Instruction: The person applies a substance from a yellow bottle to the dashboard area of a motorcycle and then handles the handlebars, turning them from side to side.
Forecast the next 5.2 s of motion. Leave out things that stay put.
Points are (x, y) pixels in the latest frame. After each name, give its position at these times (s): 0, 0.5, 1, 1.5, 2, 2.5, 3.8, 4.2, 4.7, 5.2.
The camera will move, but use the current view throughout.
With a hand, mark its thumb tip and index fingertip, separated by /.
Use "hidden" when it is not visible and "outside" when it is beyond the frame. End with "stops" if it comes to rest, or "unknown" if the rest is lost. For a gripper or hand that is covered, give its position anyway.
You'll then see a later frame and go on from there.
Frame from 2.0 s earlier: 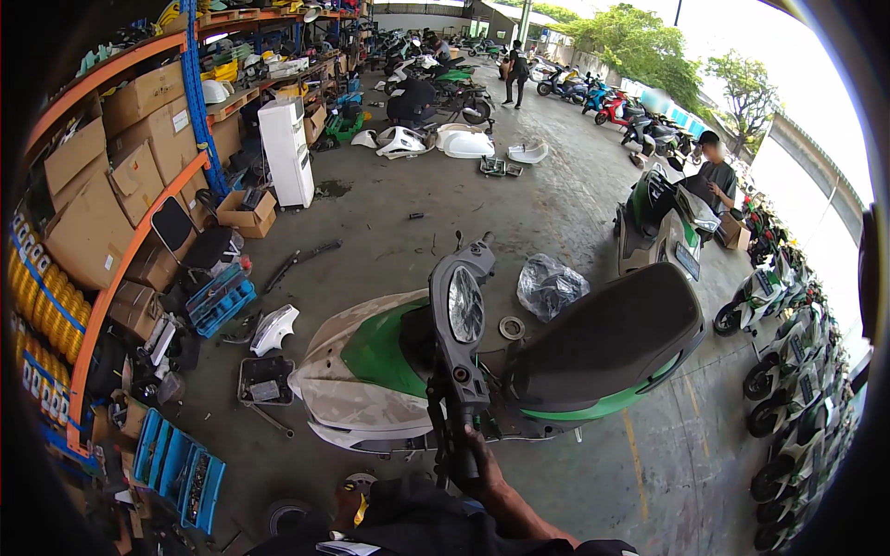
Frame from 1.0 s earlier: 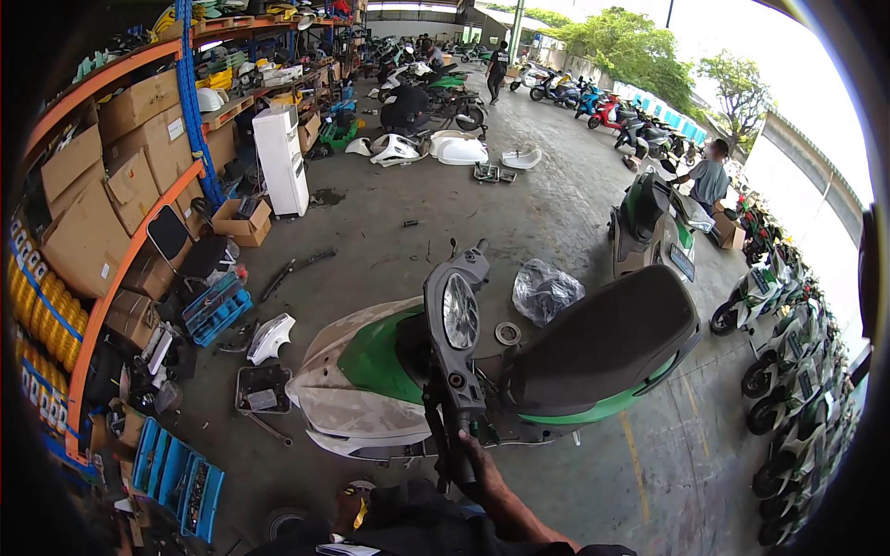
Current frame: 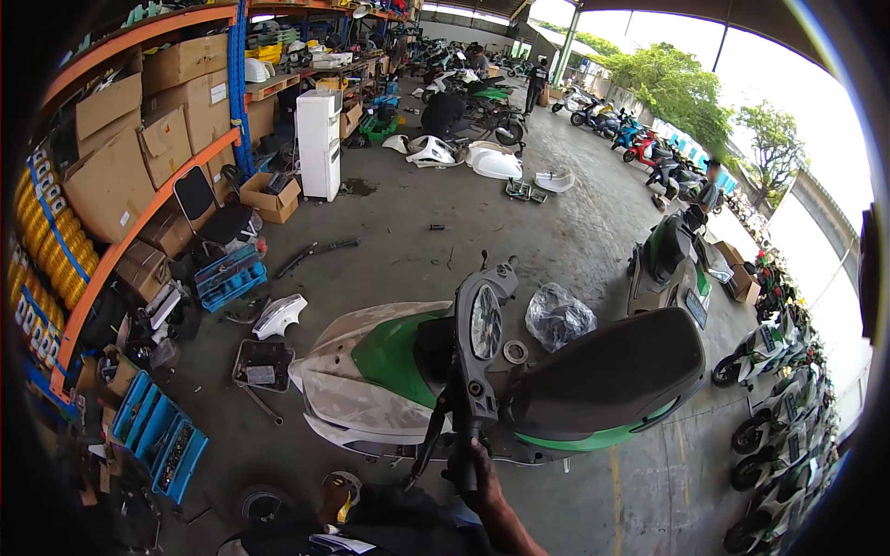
small yellow bottle: (343, 509) (342, 507) (355, 546) outside outside outside (383, 550) (376, 543) stops
green and white scooter with black handlebars: (474, 375) (474, 377) (462, 374) (472, 373) (467, 373) (458, 375) (459, 373) (453, 371) stops
left hand: (349, 485)/(339, 478) (345, 481)/(334, 474) (349, 519)/(339, 518) (380, 542)/(371, 543) outside (376, 552)/(368, 551) (383, 540)/(375, 539) (378, 536)/(369, 535) (373, 533)/(364, 532) (379, 537)/(369, 536)
right hand: (475, 446)/(453, 448) (473, 441)/(446, 447) (458, 447)/(431, 454) (465, 431)/(440, 431) (471, 427)/(427, 429) (440, 446)/(427, 448) (444, 447)/(423, 441) (430, 447)/(413, 449) (423, 443)/(402, 449) (424, 439)/(405, 444)

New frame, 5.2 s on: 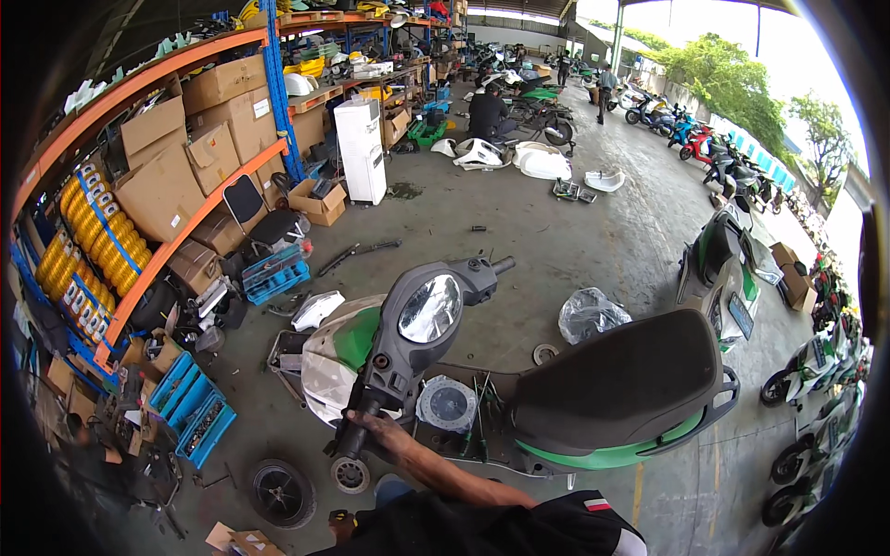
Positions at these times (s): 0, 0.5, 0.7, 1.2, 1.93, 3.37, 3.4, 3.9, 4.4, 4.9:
small yellow bottle: (346, 523) (349, 521) (349, 521) (348, 522) (355, 525) (357, 525) (357, 524) (364, 527) stops

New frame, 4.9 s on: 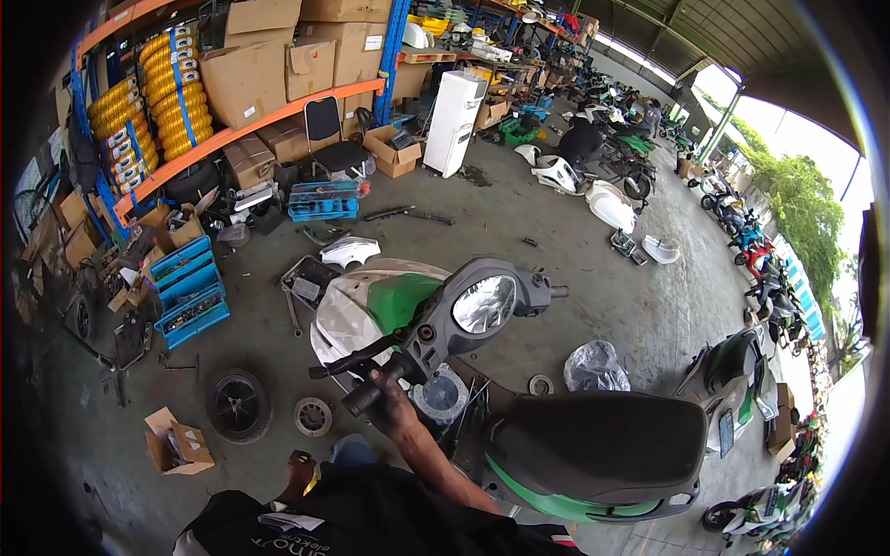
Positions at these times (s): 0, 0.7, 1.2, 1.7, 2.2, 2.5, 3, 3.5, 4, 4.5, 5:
small yellow bottle: (310, 478) (311, 489) (304, 475) (285, 457) (277, 441) (273, 444) stops
green and white scooter with black handlebars: (441, 334) (438, 331) (437, 332) (429, 335) (431, 336) (406, 327) (409, 328) (408, 327) (406, 330) (420, 335) (413, 332)
left hand: (313, 463)/(308, 457) (314, 465)/(309, 462) (306, 451)/(302, 448) (289, 434)/(286, 430) (281, 420)/(278, 415) (276, 423)/(274, 418) stops
right hand: (375, 370)/(365, 367) (376, 375)/(373, 371) (387, 379)/(374, 375) (396, 389)/(386, 381) (406, 392)/(393, 379) (395, 360)/(372, 367) (396, 359)/(375, 368) (400, 361)/(389, 353) (396, 362)/(383, 358) (415, 373)/(396, 365) (406, 365)/(389, 360)

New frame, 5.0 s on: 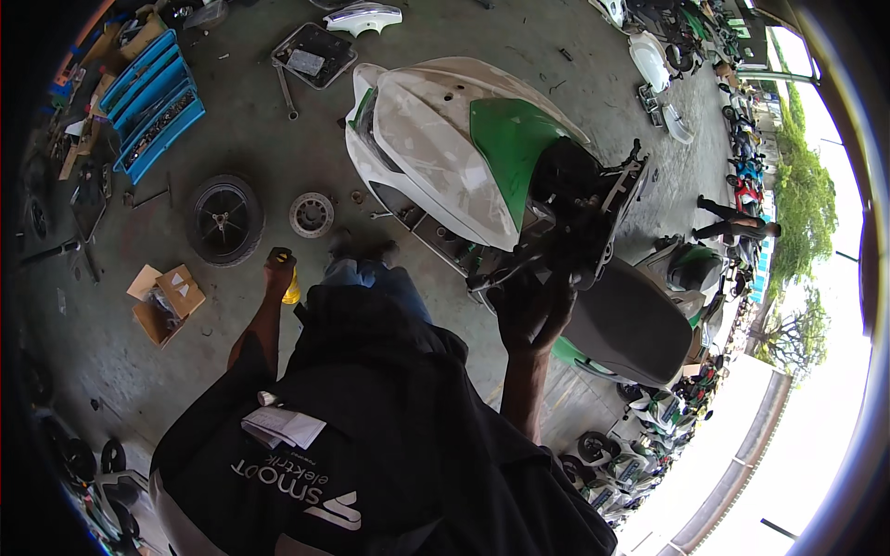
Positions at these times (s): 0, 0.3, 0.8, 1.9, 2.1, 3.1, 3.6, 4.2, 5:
small yellow bottle: (291, 286) (291, 287) (292, 289) (293, 290) (303, 278) (440, 220) (438, 217) hidden hidden
green and white scooter with black handlebars: (587, 235) (587, 233) (586, 232) (588, 234) (587, 232) (574, 224) (566, 217) (589, 231) (588, 236)
left hand: (291, 258)/(288, 252) (291, 258)/(287, 251) (294, 261)/(290, 253) (296, 262)/(292, 256) (303, 255)/(295, 249) (449, 225)/(450, 213) (440, 227)/(447, 212) (417, 263)/(420, 247) (339, 258)/(331, 247)
right hand: (576, 276)/(542, 251) (574, 288)/(547, 266) (575, 298)/(549, 277) (564, 281)/(533, 261) (568, 274)/(531, 251) (556, 278)/(506, 262) (545, 283)/(507, 254) (560, 275)/(515, 265) (538, 269)/(513, 271)

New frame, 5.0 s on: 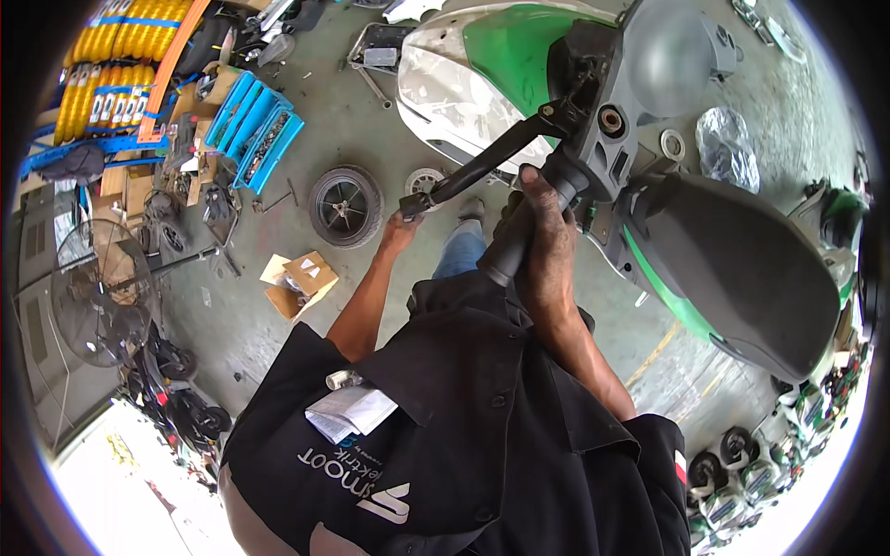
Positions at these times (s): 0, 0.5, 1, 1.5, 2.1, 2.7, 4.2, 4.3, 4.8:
green and white scooter with black handlebars: (613, 122) (619, 117) (618, 111) (626, 108) (615, 137) (652, 101) (672, 111) stops
left hand: (422, 221)/(416, 212) (399, 194)/(392, 179) (539, 239)/(457, 170) (537, 225)/(482, 173) (554, 222)/(473, 176) (548, 239)/(499, 189) (571, 256)/(548, 224) (564, 241)/(524, 206) (576, 241)/(545, 227)
right hand: (533, 179)/(522, 192) (525, 175)/(518, 180) (633, 224)/(609, 231) (647, 233)/(639, 234) (672, 182)/(666, 181) (757, 86)/(762, 60) (731, 60)/(723, 19) stops

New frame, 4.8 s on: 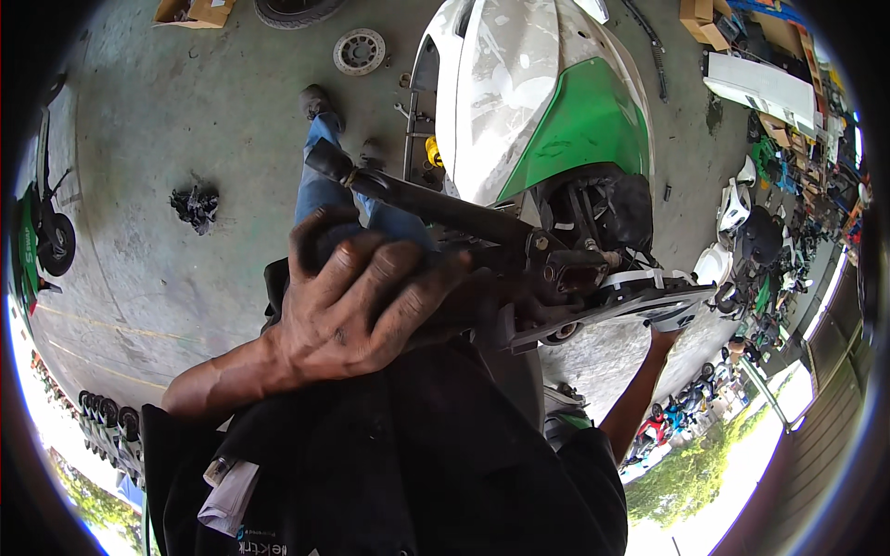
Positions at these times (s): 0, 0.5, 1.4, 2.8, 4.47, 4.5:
green and white scooter with black handlebars: (594, 285) (598, 290) (573, 262) (583, 244) (599, 236) (597, 237)
left hand: (437, 314)/(432, 276) (447, 319)/(463, 258) (425, 283)/(380, 221) (430, 266)/(424, 199) (456, 269)/(455, 201) (455, 270)/(453, 202)
right hand: (653, 312)/(685, 301) (658, 307)/(687, 296) (660, 294)/(671, 290) (662, 289)/(668, 288) (655, 283)/(664, 285) (655, 283)/(664, 285)

